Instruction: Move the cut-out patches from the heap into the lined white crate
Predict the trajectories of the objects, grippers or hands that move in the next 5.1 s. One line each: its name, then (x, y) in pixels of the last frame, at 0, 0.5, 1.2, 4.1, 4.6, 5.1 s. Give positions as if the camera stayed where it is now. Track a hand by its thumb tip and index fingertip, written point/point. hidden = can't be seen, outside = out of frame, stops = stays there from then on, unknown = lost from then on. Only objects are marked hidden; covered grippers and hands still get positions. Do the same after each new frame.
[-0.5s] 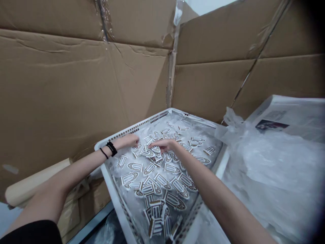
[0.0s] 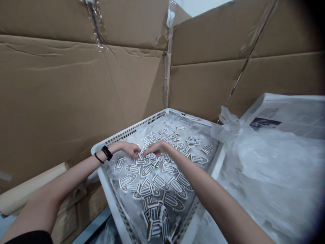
handful of white arch-shaped patches: (150, 155) (155, 146) (153, 146) (152, 144) (148, 142) (134, 150)
left hand: (136, 159)/(137, 159) (143, 158)/(142, 157) (138, 167)/(140, 163) (130, 153)/(134, 153) (130, 162)/(130, 164) (130, 144)/(126, 144)
right hand: (140, 159)/(147, 154) (147, 145)/(153, 145) (144, 141)/(147, 143) (144, 141)/(145, 142) (145, 139)/(146, 135) (127, 145)/(127, 149)

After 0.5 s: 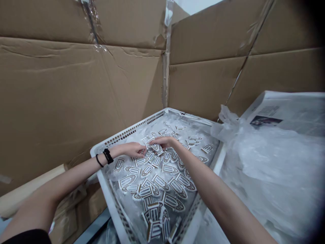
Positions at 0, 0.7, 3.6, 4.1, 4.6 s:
handful of white arch-shaped patches: (155, 146) (152, 146) (151, 145) (147, 142) (133, 151)
left hand: (143, 158)/(142, 158) (138, 167)/(139, 164) (129, 154)/(133, 154) (129, 162)/(129, 164) (129, 145)/(126, 145)
right hand: (146, 145)/(152, 146) (143, 142)/(146, 143) (143, 142)/(144, 142) (144, 139)/(145, 136) (126, 146)/(126, 150)

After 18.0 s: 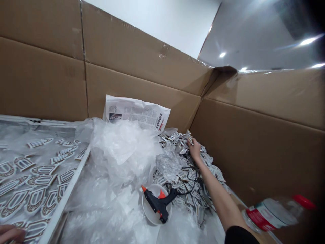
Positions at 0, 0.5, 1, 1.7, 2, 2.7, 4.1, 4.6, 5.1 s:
small bunch of white arch-shaped patches: (189, 138) (192, 139) (107, 139) (43, 150) (31, 152) (36, 159) hidden hidden hidden
right hand: (188, 142)/(187, 140) (192, 135)/(191, 139) (109, 131)/(107, 140) unknown

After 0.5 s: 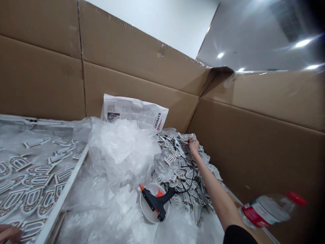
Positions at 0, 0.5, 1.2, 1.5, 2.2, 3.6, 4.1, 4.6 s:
small bunch of white arch-shaped patches: (190, 139) (105, 139) (41, 150) (28, 152) (34, 158) hidden hidden hidden
right hand: (190, 135)/(189, 139) (107, 130)/(105, 139) unknown

